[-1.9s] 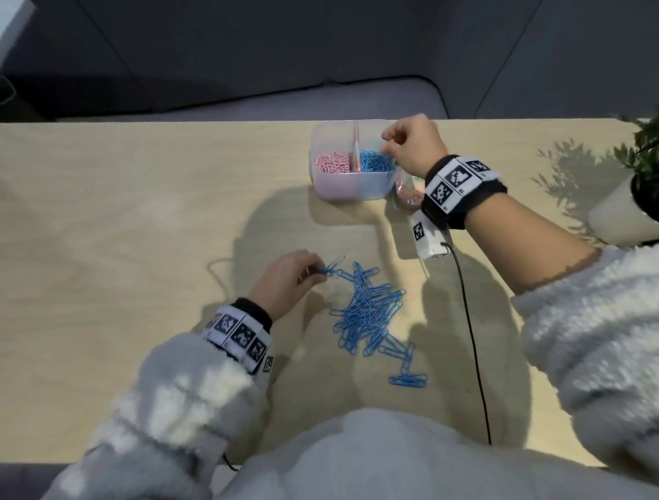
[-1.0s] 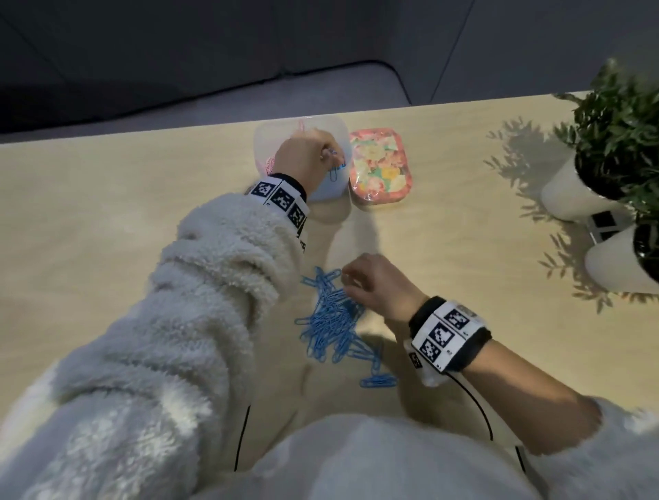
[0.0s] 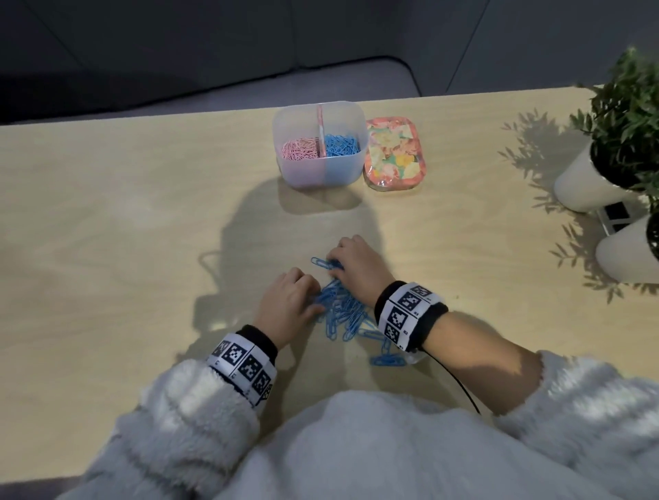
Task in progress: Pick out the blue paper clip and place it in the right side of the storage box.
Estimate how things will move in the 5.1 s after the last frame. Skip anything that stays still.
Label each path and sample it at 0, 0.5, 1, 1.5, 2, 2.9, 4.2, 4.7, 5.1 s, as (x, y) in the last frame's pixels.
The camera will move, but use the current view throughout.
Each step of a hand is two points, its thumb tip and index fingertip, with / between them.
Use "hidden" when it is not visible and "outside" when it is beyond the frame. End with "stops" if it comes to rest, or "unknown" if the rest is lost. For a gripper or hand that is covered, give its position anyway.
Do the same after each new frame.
small bunch of blue paper clips: (329, 265) (355, 260) (348, 113) hidden hidden hidden hidden hidden hidden
small bunch of blue paper clips: (323, 297) (329, 287) (327, 254) (352, 138) hidden hidden hidden hidden hidden
small bunch of blue paper clips: hidden hidden hidden hidden (388, 250) (365, 292) (358, 129) hidden hidden
left hand: (325, 307)/(315, 293) (327, 294)/(321, 282) (324, 258)/(323, 256) (343, 144)/(341, 133) (356, 259)/(346, 238) (338, 296)/(345, 282) (325, 204)/(327, 205) (303, 325)/(306, 316) (344, 335)/(316, 292)
right hand: (331, 267)/(329, 258) (366, 268)/(360, 263) (341, 115)/(344, 105) (417, 183)/(403, 184) (397, 260)/(392, 243) (380, 314)/(376, 302) (362, 136)/(357, 133) (358, 129)/(348, 132) (395, 380)/(380, 293)

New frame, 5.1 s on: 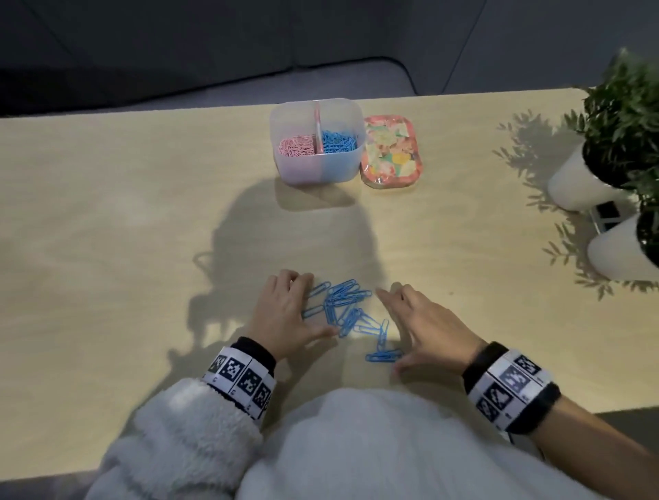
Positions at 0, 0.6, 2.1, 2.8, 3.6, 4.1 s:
small bunch of blue paper clips: hidden (328, 310) (341, 225) hidden hidden hidden
small bunch of blue paper clips: hidden hidden (328, 300) (328, 300) (328, 301) (343, 297)
small bunch of blue paper clips: hidden hidden (385, 318) (385, 318) (372, 306) hidden
left hand: (340, 331)/(312, 289) (345, 334)/(319, 280) (335, 236)/(336, 226) (345, 135)/(340, 122) (314, 325)/(315, 323) (346, 307)/(332, 301)
right hand: (391, 376)/(376, 289) (354, 329)/(345, 277) (359, 121)/(355, 120) (398, 281)/(394, 279) (389, 338)/(386, 325) (372, 263)/(379, 278)

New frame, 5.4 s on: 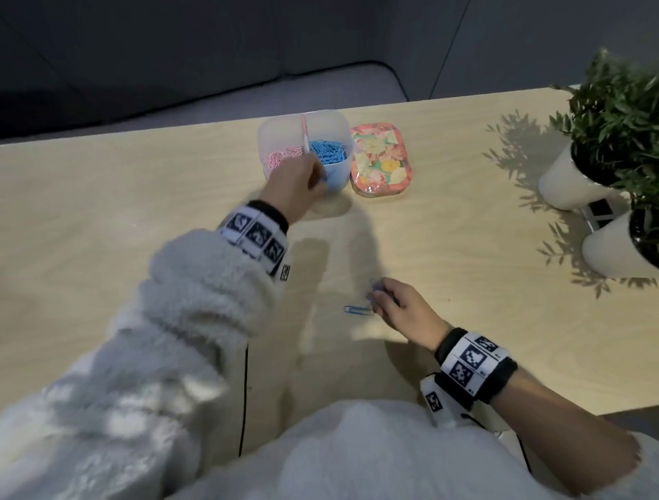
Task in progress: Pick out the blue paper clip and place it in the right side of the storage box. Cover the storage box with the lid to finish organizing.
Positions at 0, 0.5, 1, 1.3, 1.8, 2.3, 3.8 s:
translucent divided storage box: (306, 152) (306, 152) (305, 172) (311, 199) (313, 203) (314, 204) (321, 223)
pink floral lid: (380, 159) (380, 159) (380, 159) (380, 159) (380, 159) (390, 124) (313, 193)
small bunch of blue paper clips: (375, 293) (365, 303) (361, 237) (337, 170) hidden hidden hidden
left hand: (321, 180)/(321, 175) (321, 124)/(319, 132) (261, 176)/(267, 172) (269, 193)/(276, 189) (270, 204)/(274, 199) (271, 205)/(254, 193) (266, 173)/(278, 173)
right hand: (377, 290)/(374, 303) (351, 315)/(361, 298) (353, 244)/(366, 245) (331, 183)/(340, 180) (379, 171)/(415, 174) (419, 125)/(431, 103) (350, 158)/(345, 160)

